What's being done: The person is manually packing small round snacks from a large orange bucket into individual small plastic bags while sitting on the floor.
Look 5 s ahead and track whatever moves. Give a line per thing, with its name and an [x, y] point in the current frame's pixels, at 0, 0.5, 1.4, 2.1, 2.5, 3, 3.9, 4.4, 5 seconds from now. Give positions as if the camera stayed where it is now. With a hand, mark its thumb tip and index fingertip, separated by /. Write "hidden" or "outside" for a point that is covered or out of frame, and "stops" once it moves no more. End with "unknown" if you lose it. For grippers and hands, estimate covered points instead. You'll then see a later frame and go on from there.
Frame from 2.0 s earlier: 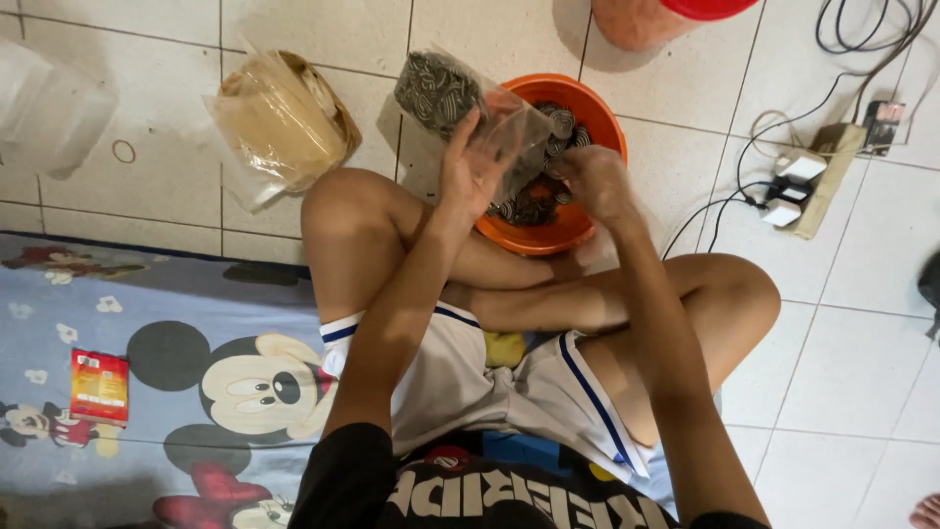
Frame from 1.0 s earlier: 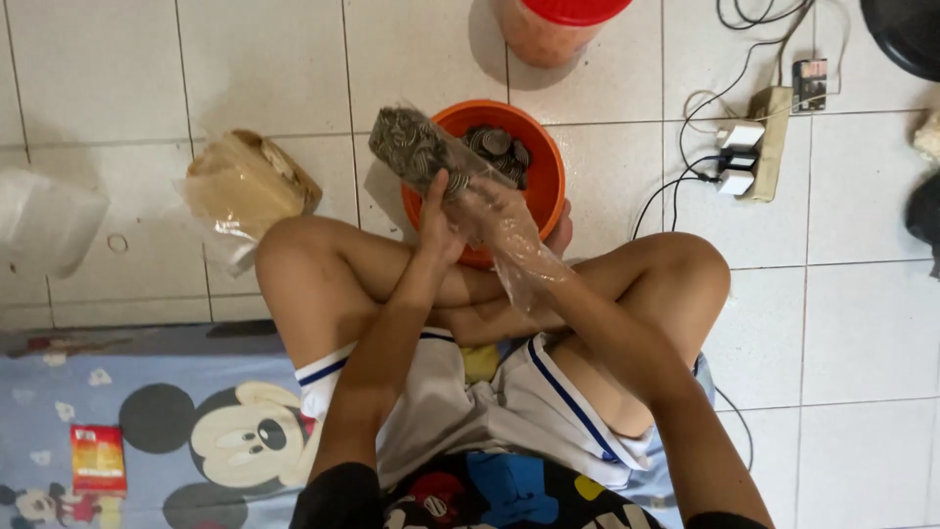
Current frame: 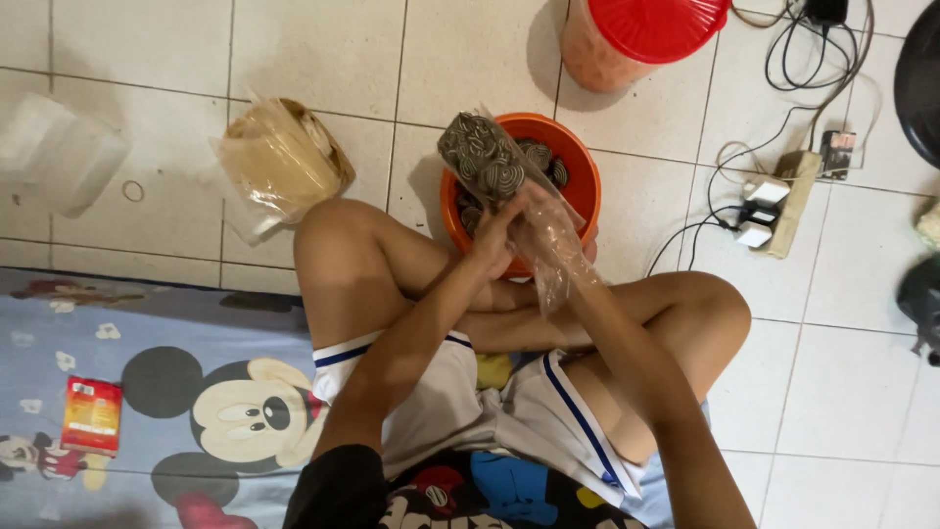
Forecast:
clear plastic bag of spiral snacks: [496, 173] [471, 160] [519, 193] [496, 219] [454, 181] [447, 172] [462, 167] [473, 184] [486, 209]
handful of dark spiral snacks: hidden hidden hidden hidden hidden hidden hidden [533, 239] [487, 235]
left hand: [525, 191]/[518, 182] [480, 145]/[493, 157] [539, 210]/[535, 210] [500, 196]/[508, 191] [430, 155]/[445, 163] [418, 141]/[429, 155] [440, 143]/[451, 149] [452, 173]/[464, 170] [469, 197]/[489, 187]
right hand: [480, 200]/[475, 188] [477, 197]/[472, 185] [480, 229]/[473, 212] [457, 257]/[447, 239] [568, 198]/[556, 187] [515, 250]/[518, 226] [525, 227]/[529, 228] [537, 251]/[531, 236] [492, 251]/[480, 226]

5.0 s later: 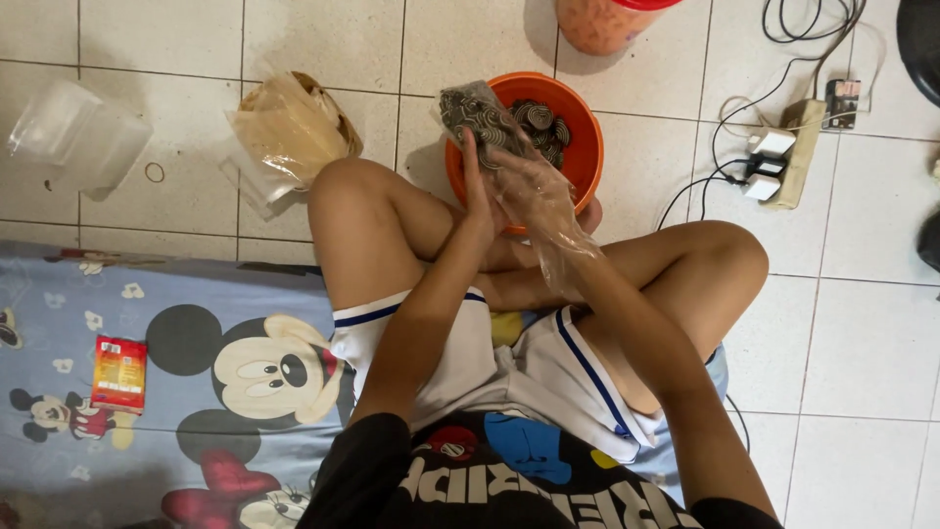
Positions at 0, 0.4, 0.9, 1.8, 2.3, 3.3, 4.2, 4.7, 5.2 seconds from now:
clear plastic bag of spiral snacks: [491, 137] [500, 137] [472, 117] [459, 118] [465, 123] [466, 145] [467, 133] stops
handful of dark spiral snacks: [492, 154] [502, 129] hidden hidden hidden hidden hidden hidden hidden
left hand: [473, 124]/[493, 129] [496, 129]/[516, 147] [450, 107]/[484, 127] [423, 102]/[454, 101] [430, 106]/[460, 101] [431, 126]/[454, 131] [444, 113]/[481, 112] [443, 106]/[476, 111] [439, 118]/[460, 118]
right hand: [497, 170]/[484, 146] [476, 139]/[464, 127] [524, 110]/[513, 116] [533, 201]/[522, 188] [536, 198]/[532, 197] [583, 129]/[582, 134] [492, 198]/[493, 181] [519, 206]/[522, 201] [564, 138]/[558, 127]

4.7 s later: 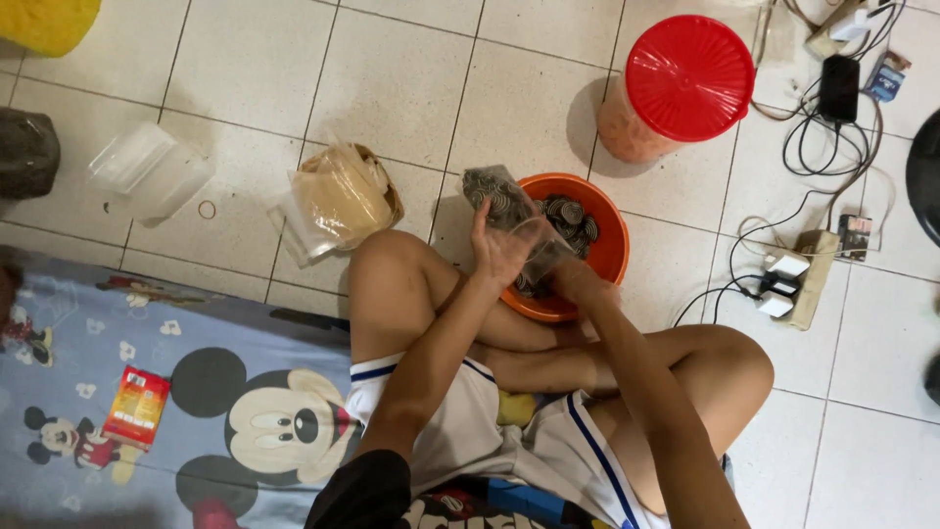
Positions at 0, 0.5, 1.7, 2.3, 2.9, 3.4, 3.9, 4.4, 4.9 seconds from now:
clear plastic bag of spiral snacks: [511, 217] [506, 218] [491, 220] [507, 219] [504, 217] [518, 237] [511, 239] [493, 226] [498, 216]
handful of dark spiral snacks: hidden hidden hidden hidden [563, 261] [560, 291] hidden hidden hidden
left hand: [489, 196]/[516, 201] [485, 207]/[500, 205] [464, 211]/[484, 201] [484, 206]/[501, 201] [475, 204]/[496, 200] [496, 229]/[518, 220] [480, 228]/[504, 218] [465, 212]/[489, 206] [470, 199]/[495, 204]
right hand: [542, 287]/[546, 282] [597, 242]/[592, 231] [600, 255]/[595, 246] [534, 293]/[542, 299] [559, 264]/[557, 262] [562, 300]/[558, 284] [628, 269]/[617, 278] [557, 293]/[549, 289] [544, 297]/[548, 288]

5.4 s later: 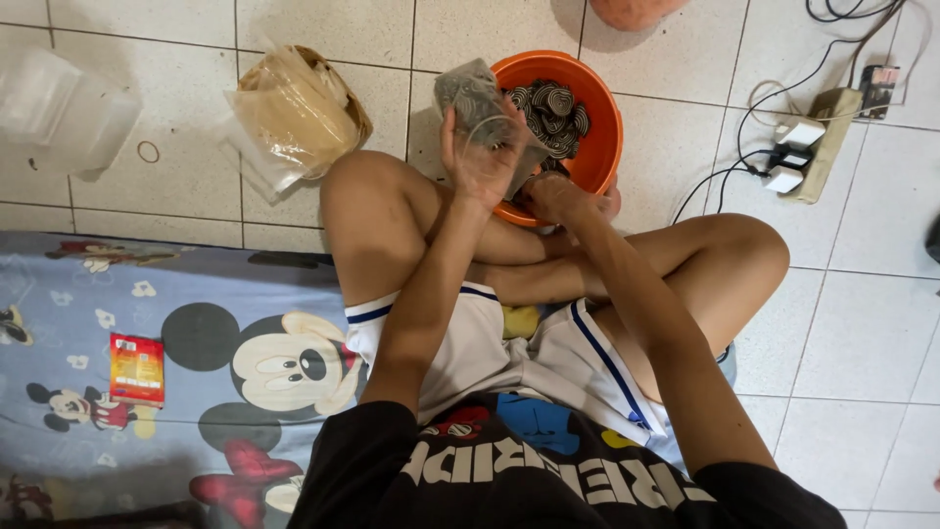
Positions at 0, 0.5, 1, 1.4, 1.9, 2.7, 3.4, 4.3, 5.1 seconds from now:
clear plastic bag of spiral snacks: [485, 121] [494, 138] [505, 145] [516, 144] [586, 147] [492, 98] [527, 93] [576, 165] [474, 93]
left hand: [451, 104]/[488, 104] [458, 125]/[489, 109] [482, 132]/[524, 133] [490, 119]/[528, 118] [564, 228]/[543, 116] [514, 133]/[462, 80] [534, 150]/[498, 85] [570, 233]/[566, 167] [521, 124]/[485, 106]
right hand: [527, 207]/[530, 198] [566, 167]/[552, 164] [543, 198]/[538, 180] [547, 170]/[544, 188] [632, 143]/[616, 154] [550, 179]/[535, 168] [539, 183]/[530, 186] [678, 158]/[670, 169] [526, 184]/[526, 178]

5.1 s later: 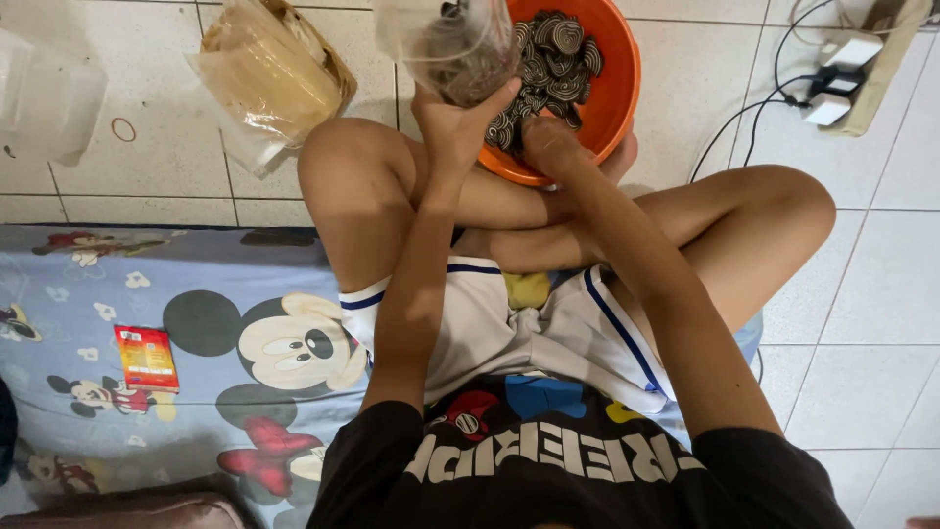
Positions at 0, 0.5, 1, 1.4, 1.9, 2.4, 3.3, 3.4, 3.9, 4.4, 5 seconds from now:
clear plastic bag of spiral snacks: [458, 47] [513, 50] [583, 113] [572, 141] [462, 84] [480, 62] [522, 77] [544, 90] [584, 151] [509, 87] [555, 63]
handful of dark spiral snacks: hidden [531, 137] [724, 87] [630, 163] hidden hidden hidden hidden hidden hidden hidden
handful of dark spiral snacks: hidden hidden hidden hidden hidden hidden [620, 101] [669, 93] hidden hidden hidden
left hand: [516, 81]/[473, 62] [532, 103]/[476, 31] [561, 178]/[555, 101] [565, 206]/[557, 125] [517, 110]/[453, 80] [516, 90]/[448, 41] [531, 129]/[484, 64] [537, 149]/[508, 83] [581, 205]/[573, 135] [541, 129]/[468, 68] [535, 104]/[501, 42]
right hand: [530, 142]/[530, 134] [537, 143]/[529, 138] [711, 104]/[729, 99] [634, 157]/[630, 165] [563, 118]/[574, 129] [526, 146]/[534, 136] [613, 106]/[607, 97] [658, 96]/[656, 92] [625, 155]/[598, 151] [672, 67]/[666, 79] [516, 154]/[518, 131]

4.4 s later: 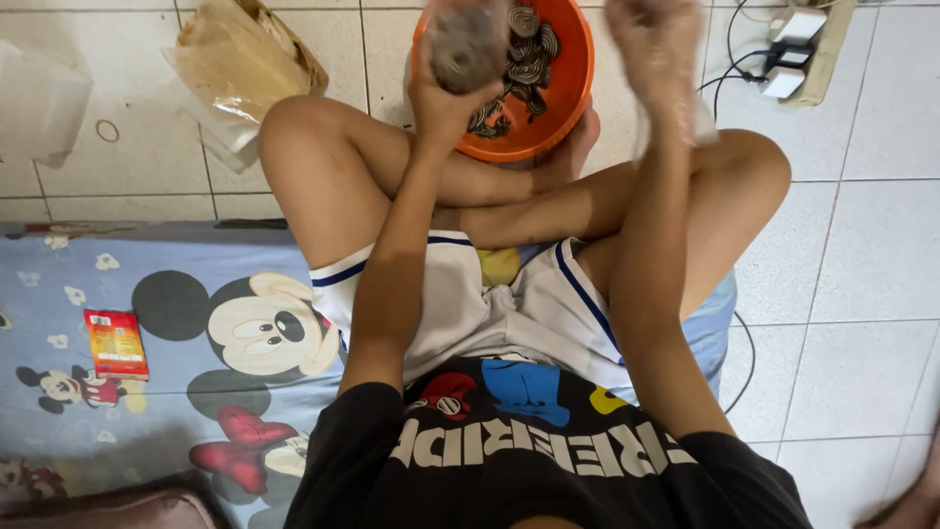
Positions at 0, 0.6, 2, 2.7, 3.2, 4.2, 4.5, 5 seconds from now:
clear plastic bag of spiral snacks: [467, 44] [506, 13] [554, 41] [545, 40] [540, 41] [547, 101] [553, 112] [539, 128]
left hand: [500, 84]/[427, 29] [493, 59]/outside [517, 93]/[500, 15] [501, 100]/[488, 23] [500, 102]/[483, 27] [491, 100]/[531, 59] [509, 133]/[529, 77] [523, 145]/[540, 93]
right hand: [615, 7]/[610, 15] [489, 132]/[491, 111] [501, 124]/[493, 99] [529, 122]/[520, 105] [628, 9]/[639, 5] [566, 108]/[553, 120] [581, 142]/[570, 141] [567, 162]/[555, 152]

